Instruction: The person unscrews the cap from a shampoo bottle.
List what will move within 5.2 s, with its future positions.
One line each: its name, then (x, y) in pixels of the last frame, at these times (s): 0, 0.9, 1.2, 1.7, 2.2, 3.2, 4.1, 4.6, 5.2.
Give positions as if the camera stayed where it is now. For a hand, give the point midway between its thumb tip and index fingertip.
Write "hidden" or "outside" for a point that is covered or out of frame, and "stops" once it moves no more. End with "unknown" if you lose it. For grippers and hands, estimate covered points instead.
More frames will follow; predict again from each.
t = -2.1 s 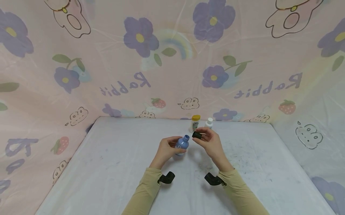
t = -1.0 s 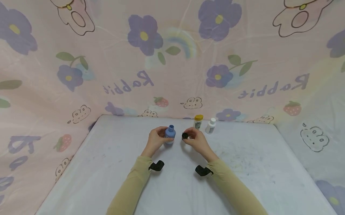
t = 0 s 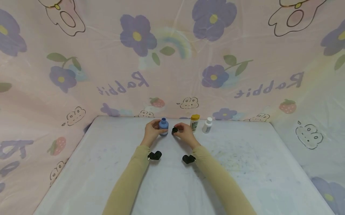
left hand: (166, 125) (164, 127) (162, 130) (162, 138) (170, 142) (187, 134) (194, 126) (194, 126) (193, 130)
right hand: (176, 130) (176, 131) (177, 132) (182, 138) (193, 138) (202, 127) (197, 117) (196, 118) (195, 122)

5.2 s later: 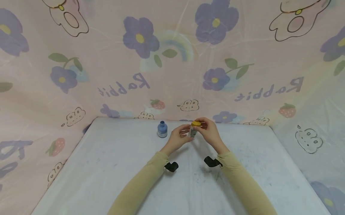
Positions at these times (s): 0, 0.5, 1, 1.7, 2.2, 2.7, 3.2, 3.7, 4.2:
white shampoo bottle with green label: (194, 131) (192, 138) (191, 143) (189, 145) (186, 143) (185, 145) stops
yellow cap: (196, 124) (196, 130) (195, 136) (194, 137) (192, 134) (193, 138) stops
left hand: (194, 132) (193, 139) (193, 144) (191, 146) (189, 143) (189, 145) stops
right hand: (196, 124) (196, 131) (195, 136) (194, 139) (195, 138) (194, 140) stops

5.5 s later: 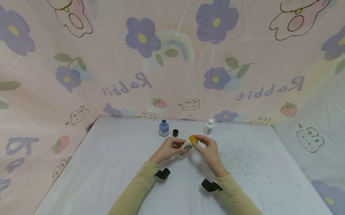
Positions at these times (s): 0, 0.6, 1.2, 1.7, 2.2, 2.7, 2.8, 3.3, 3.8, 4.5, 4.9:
white shampoo bottle with green label: (186, 148) (185, 144) (184, 141) (184, 142) (184, 144) (186, 144) (186, 145) (185, 145) (186, 145) stops
yellow cap: (193, 140) (192, 136) (190, 133) (191, 135) (192, 135) (193, 136) (193, 136) (192, 137) stops
left hand: (189, 148) (188, 144) (186, 141) (187, 143) (187, 143) (188, 144) (189, 144) (188, 145) (188, 145) stops

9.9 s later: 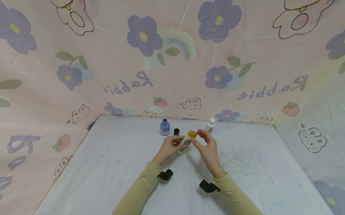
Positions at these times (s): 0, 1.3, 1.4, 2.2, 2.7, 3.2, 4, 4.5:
white shampoo bottle with green label: (185, 142) (185, 144) (185, 144) (186, 144) (184, 143) (182, 143) (166, 140) (162, 137)
yellow cap: (192, 134) (194, 135) (194, 135) (194, 135) (195, 132) (195, 131) (187, 139) (180, 141)
left hand: (188, 142) (189, 143) (189, 144) (189, 143) (187, 143) (184, 142) (167, 139) (163, 137)
right hand: (196, 135) (194, 135) (194, 135) (194, 134) (195, 132) (196, 132) (186, 140) (179, 141)

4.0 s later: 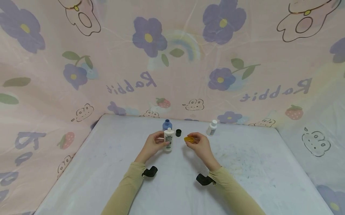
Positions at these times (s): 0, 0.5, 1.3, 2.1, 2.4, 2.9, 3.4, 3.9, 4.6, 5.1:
yellow cap: (190, 140) (182, 141) (178, 142) stops
left hand: (170, 139) (166, 137) (166, 137) (161, 137) (157, 141) (162, 155) (183, 153) (201, 145) (210, 133) (213, 133)
right hand: (188, 140) (181, 142) (178, 143) (183, 141) (191, 144) (209, 151) (221, 145) (223, 133) (217, 126) (217, 123)

